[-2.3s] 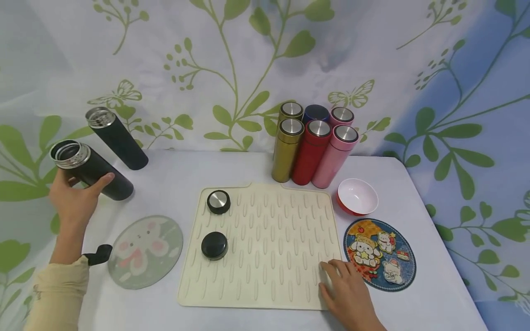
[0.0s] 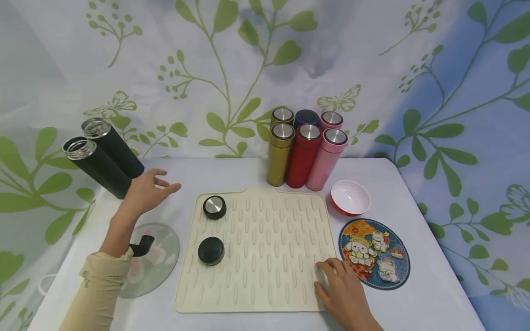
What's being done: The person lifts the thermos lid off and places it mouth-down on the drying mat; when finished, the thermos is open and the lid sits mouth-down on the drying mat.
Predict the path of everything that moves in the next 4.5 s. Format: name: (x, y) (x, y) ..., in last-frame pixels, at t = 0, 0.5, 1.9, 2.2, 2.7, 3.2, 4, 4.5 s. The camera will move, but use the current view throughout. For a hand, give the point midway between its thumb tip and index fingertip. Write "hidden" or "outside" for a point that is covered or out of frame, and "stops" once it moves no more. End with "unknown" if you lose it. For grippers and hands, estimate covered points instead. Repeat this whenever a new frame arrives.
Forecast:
gold thermos: (278, 160) (278, 160) (278, 161) (275, 164) (263, 171) (247, 199) (226, 252) (216, 256)
gold thermos lid with steel top: (282, 134) (282, 134) (280, 137) (274, 142) (262, 140) (266, 177) (279, 245) (271, 246)
left hand: (175, 180) (239, 167) (283, 156) (279, 158) (269, 163) (256, 199) (251, 251) (241, 253)
right hand: (320, 276) (321, 276) (321, 276) (322, 276) (321, 276) (320, 276) (287, 244) (268, 243)

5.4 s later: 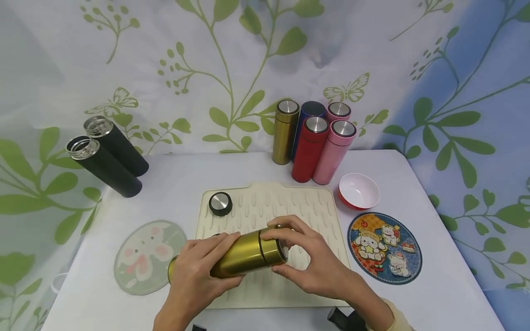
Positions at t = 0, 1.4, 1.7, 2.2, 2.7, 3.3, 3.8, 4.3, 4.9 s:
gold thermos: (220, 259) (221, 258) (221, 257) (218, 258) (219, 259) (219, 258) (214, 264) (210, 269) (210, 265)
gold thermos lid with steel top: (273, 246) (276, 246) (275, 244) (272, 244) (272, 246) (276, 245) (272, 250) (266, 254) (264, 252)
left hand: (242, 255) (248, 256) (247, 255) (244, 254) (246, 256) (244, 256) (240, 262) (235, 270) (236, 264)
right hand: (268, 253) (270, 238) (269, 240) (268, 240) (267, 246) (274, 256) (274, 260) (269, 267) (259, 261)

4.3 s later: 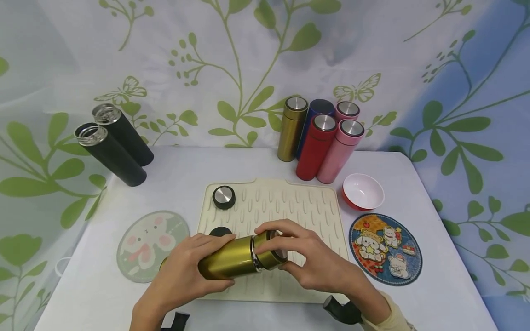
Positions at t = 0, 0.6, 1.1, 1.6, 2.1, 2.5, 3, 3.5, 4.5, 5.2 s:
gold thermos: (214, 261) (213, 257) (211, 255) (213, 264) (211, 268) (213, 269) (217, 262) (194, 246) (160, 234) (161, 222)
gold thermos lid with steel top: (270, 249) (268, 247) (267, 244) (266, 255) (263, 257) (264, 253) (269, 242) (275, 220) (252, 196) (253, 197)
left hand: (238, 263) (239, 258) (236, 256) (234, 267) (232, 270) (236, 270) (234, 264) (205, 249) (168, 236) (167, 226)
right hand: (272, 261) (262, 255) (263, 249) (264, 268) (264, 273) (265, 269) (264, 245) (271, 219) (251, 197) (274, 207)

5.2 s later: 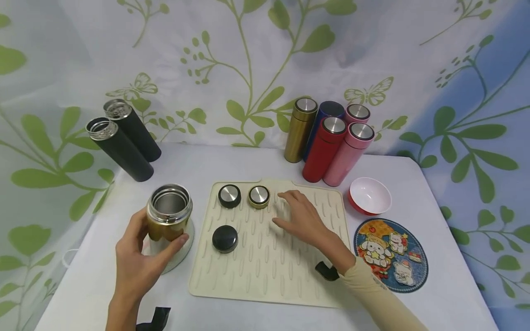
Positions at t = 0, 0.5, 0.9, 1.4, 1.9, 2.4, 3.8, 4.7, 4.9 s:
gold thermos: (169, 219) (170, 203) (166, 190) (160, 171) (158, 149) (159, 138) stops
left hand: (175, 224) (175, 205) (168, 190) (161, 172) (159, 148) (158, 133) (152, 130) (164, 143) (183, 152)
right hand: (279, 208) (311, 240) (324, 259) (330, 274) (336, 279) (338, 280) stops

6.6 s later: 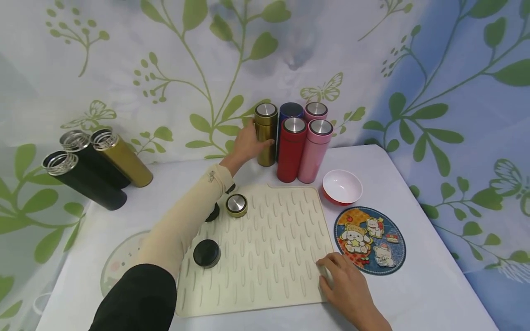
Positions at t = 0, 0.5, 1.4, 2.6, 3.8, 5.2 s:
gold thermos: (266, 141) (266, 144) (230, 140) (201, 217) (218, 273) (217, 275)
gold thermos lid with steel top: (266, 112) (270, 119) (226, 103) (231, 203) (267, 256) (260, 265)
left hand: (269, 129) (270, 133) (236, 129) (218, 216) (246, 268) (247, 272)
right hand: (324, 273) (323, 272) (324, 270) (320, 270) (263, 256) (253, 271)

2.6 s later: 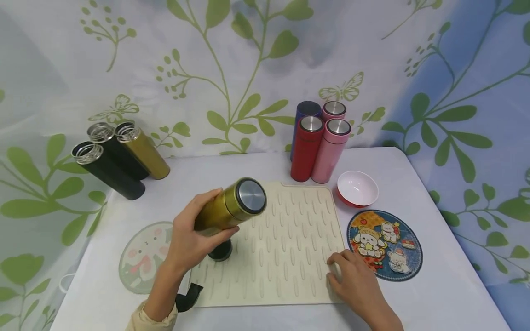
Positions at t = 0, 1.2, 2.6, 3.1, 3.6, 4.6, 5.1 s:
gold thermos: (217, 211) (230, 267) (229, 269) (229, 266) (232, 266) (231, 271) (227, 270)
gold thermos lid with steel top: (247, 199) (280, 253) (274, 262) (275, 255) (281, 254) (278, 257) (272, 256)
left hand: (233, 211) (259, 264) (259, 268) (259, 264) (263, 263) (262, 268) (257, 266)
right hand: (332, 272) (275, 253) (266, 267) (271, 264) (275, 250) (275, 254) (271, 259)

